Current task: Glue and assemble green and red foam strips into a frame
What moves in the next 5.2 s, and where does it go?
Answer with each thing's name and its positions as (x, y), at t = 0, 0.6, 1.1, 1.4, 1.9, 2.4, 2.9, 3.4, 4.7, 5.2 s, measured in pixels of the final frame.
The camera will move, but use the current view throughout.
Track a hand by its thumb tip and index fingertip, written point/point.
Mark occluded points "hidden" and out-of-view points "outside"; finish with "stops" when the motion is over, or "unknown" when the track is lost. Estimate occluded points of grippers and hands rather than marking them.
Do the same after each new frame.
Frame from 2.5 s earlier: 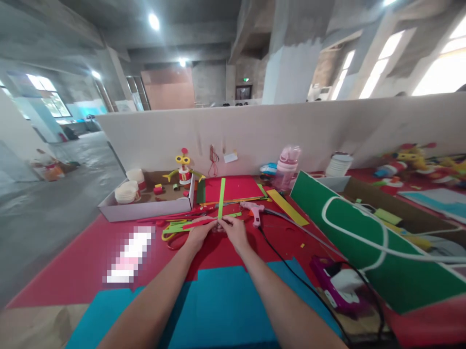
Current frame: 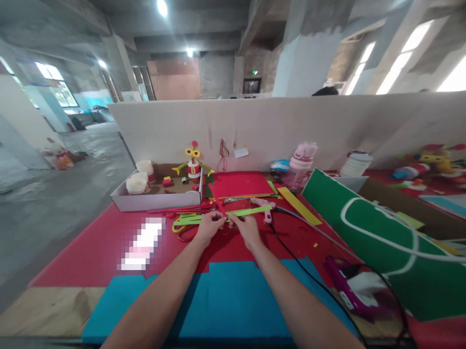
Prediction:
right hand: (229, 214)/(229, 219) (255, 202)/(254, 204) (263, 202)/(263, 204) (230, 217)/(231, 219) (229, 217)/(228, 216) (228, 217)/(226, 216) (230, 215)/(231, 215) (228, 216)/(229, 217) stops

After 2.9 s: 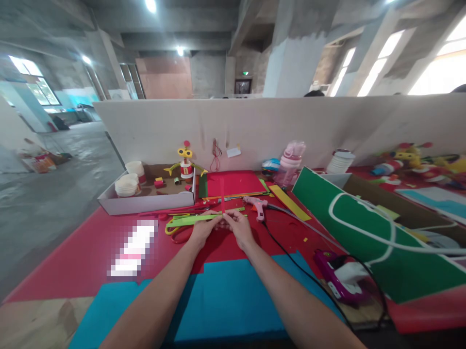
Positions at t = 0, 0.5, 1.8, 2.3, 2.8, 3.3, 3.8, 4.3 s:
right hand: (223, 214)/(224, 214) (222, 215)/(223, 216) (223, 215)/(225, 217) (222, 215)/(222, 218) (249, 202)/(237, 210) (222, 216)/(222, 215) stops

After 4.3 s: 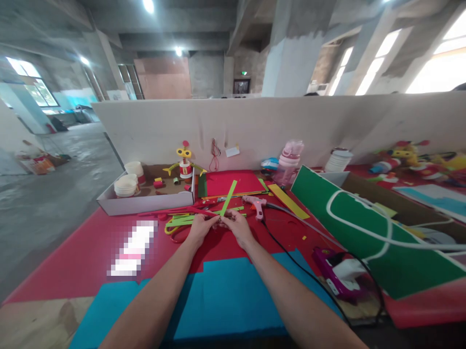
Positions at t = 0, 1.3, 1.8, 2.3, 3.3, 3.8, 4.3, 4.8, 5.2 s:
right hand: (220, 216)/(222, 215) (220, 217)/(222, 213) (222, 215)/(223, 214) (241, 202)/(243, 205) (221, 215)/(221, 213) (223, 213)/(224, 211) (219, 217)/(222, 217) stops

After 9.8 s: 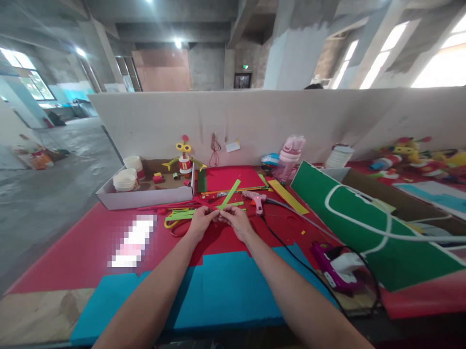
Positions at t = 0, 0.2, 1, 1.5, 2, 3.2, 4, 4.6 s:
right hand: (220, 211)/(223, 210) (219, 213)/(224, 213) (220, 210)/(221, 211) (223, 207)/(224, 209) (220, 210)/(222, 211) (242, 197)/(238, 201) (221, 210)/(223, 211) (220, 211)/(222, 210)

